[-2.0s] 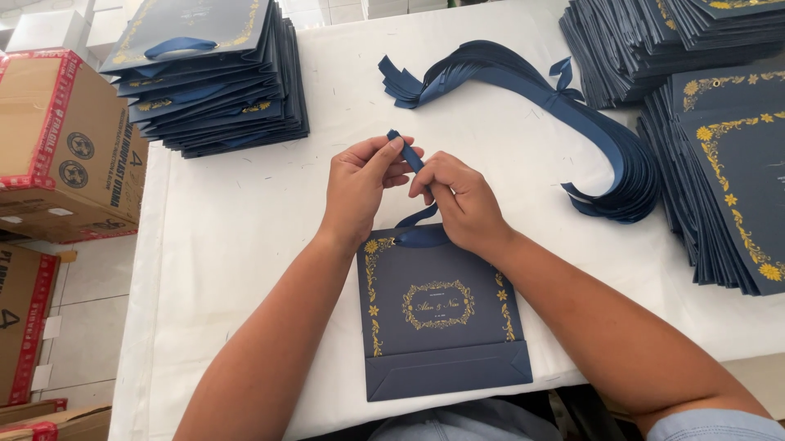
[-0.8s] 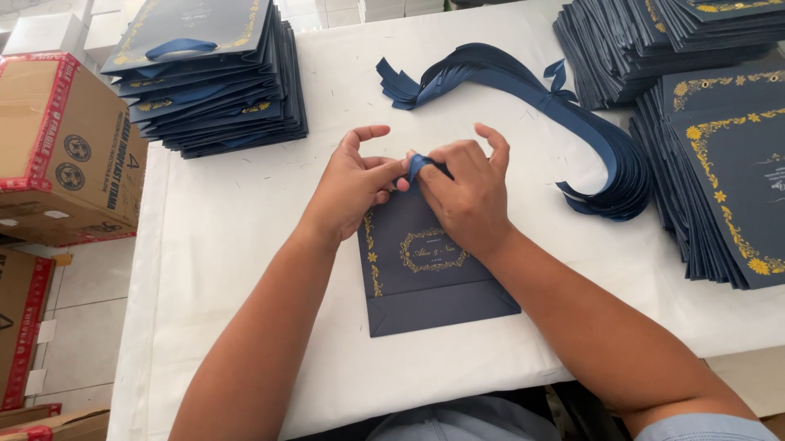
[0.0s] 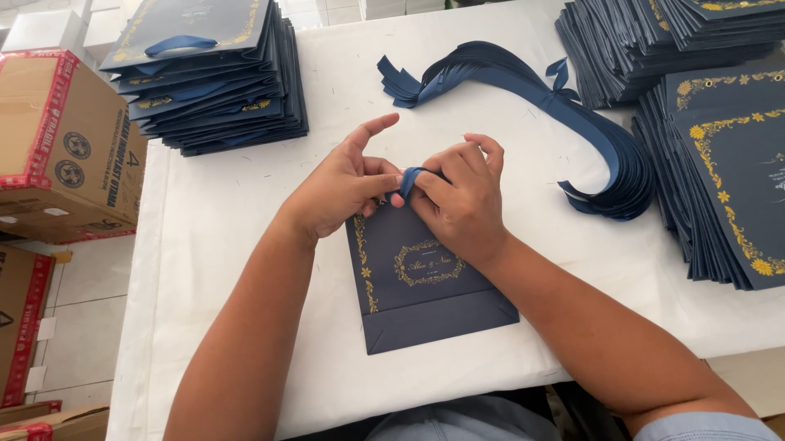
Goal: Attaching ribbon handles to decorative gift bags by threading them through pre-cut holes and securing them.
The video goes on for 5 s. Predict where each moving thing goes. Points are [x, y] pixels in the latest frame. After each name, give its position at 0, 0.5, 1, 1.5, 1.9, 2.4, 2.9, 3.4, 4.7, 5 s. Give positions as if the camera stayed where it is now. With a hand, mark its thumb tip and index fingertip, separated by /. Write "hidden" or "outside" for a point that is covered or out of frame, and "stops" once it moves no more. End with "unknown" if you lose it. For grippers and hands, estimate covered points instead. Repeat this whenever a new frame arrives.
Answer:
navy gift bag with gold floral print: [430, 268] [430, 271] [430, 273] [424, 271] [426, 271] [426, 271] [429, 271] [433, 273] [432, 285] [434, 283]
blue satin ribbon handle: [410, 179] [408, 178] [408, 175] [406, 168] [408, 170] [415, 180] [414, 181] [414, 182] [416, 178] [427, 174]
left hand: [402, 183]/[399, 122] [402, 184]/[395, 121] [397, 181]/[384, 114] [398, 172]/[395, 84] [401, 179]/[395, 88] [405, 183]/[406, 93] [387, 165]/[404, 97] [402, 170]/[385, 122] [410, 159]/[414, 159] [414, 160]/[418, 160]
right hand: [415, 174]/[419, 184] [417, 176]/[418, 185] [410, 178]/[416, 183] [411, 174]/[416, 179] [416, 176]/[416, 180] [406, 183]/[413, 149] [413, 179]/[418, 178] [414, 176]/[417, 178] [420, 167]/[420, 176] [431, 165]/[424, 176]

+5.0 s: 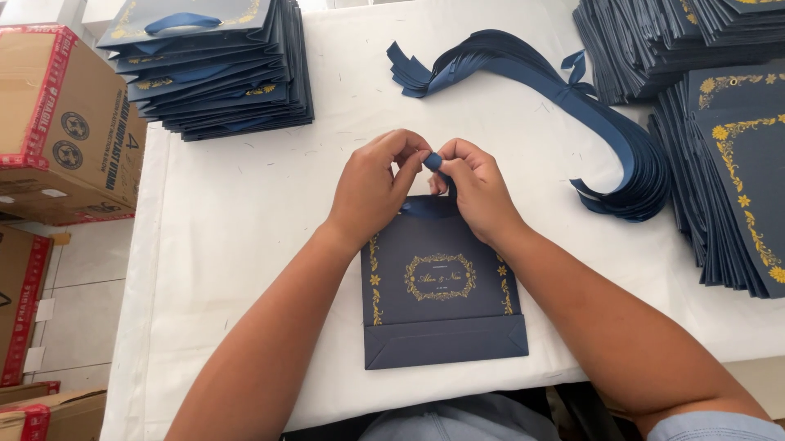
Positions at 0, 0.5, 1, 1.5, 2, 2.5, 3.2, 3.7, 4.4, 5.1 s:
left hand: [425, 153]/[428, 153] [416, 151]/[418, 151] [424, 149]/[427, 147] [425, 153]/[431, 152] [425, 148]/[429, 147] [420, 144]/[424, 118] [446, 169]/[456, 170] [435, 157]/[448, 160] [432, 153]/[436, 177] [435, 165]/[440, 184]
right hand: [441, 159]/[433, 170] [436, 159]/[430, 176] [434, 159]/[424, 168] [442, 158]/[433, 173] [433, 161]/[429, 164] [434, 155]/[422, 161] [442, 148]/[442, 164] [440, 152]/[446, 155] [454, 142]/[450, 156] [436, 163]/[438, 155]

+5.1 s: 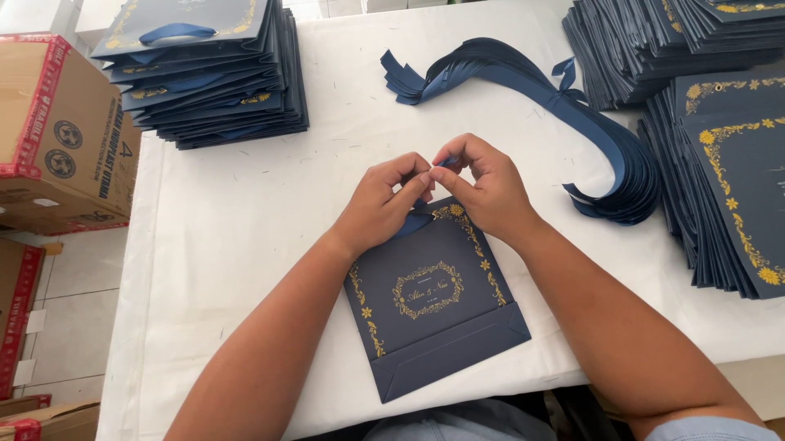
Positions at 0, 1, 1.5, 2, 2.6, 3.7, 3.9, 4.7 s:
navy gift bag with gold floral print: [430, 294] [430, 294] [430, 295] [430, 295] [430, 295] [430, 296] [431, 298] [435, 312]
blue satin ribbon handle: [430, 174] [428, 172] [430, 174] [431, 176] [433, 180] [434, 189] [401, 183] [381, 193]
left hand: [429, 171]/[434, 190] [426, 171]/[427, 190] [426, 174]/[424, 197] [428, 172]/[430, 197] [425, 177]/[427, 202] [430, 189]/[428, 210] [413, 164]/[415, 170] [384, 279]/[367, 252]
right hand: [430, 169]/[432, 162] [441, 154]/[438, 155] [445, 152]/[444, 164] [433, 173]/[431, 169] [435, 185]/[433, 172] [439, 187]/[441, 184] [444, 172]/[441, 141] [395, 212]/[402, 190]

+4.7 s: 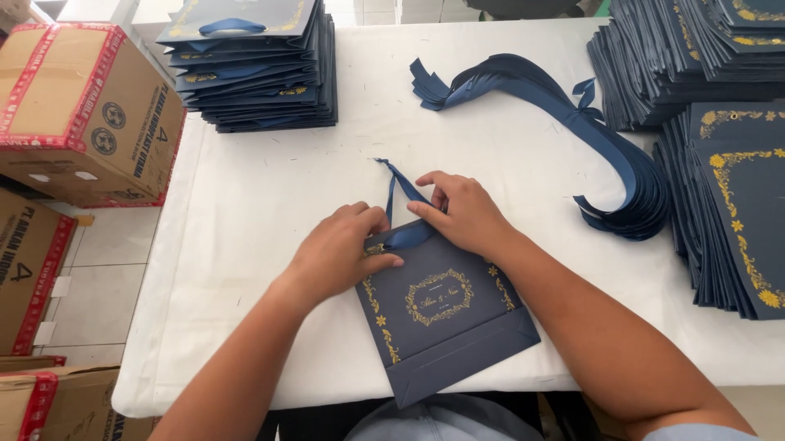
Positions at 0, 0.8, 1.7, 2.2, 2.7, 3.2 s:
navy gift bag with gold floral print: [440, 301] [472, 290] [458, 295] [431, 232] [410, 197] [371, 186]
blue satin ribbon handle: [400, 186] [476, 230] hidden hidden hidden hidden
left hand: [396, 263]/[383, 238] [384, 315]/[423, 339] [468, 340]/[466, 362] [404, 243]/[397, 222] [356, 184]/[332, 147] [306, 151]/[320, 149]
right hand: [411, 205]/[419, 187] [498, 215]/[497, 213] [491, 303]/[505, 318] [577, 215]/[577, 78] [440, 192]/[443, 185] [471, 173]/[457, 177]

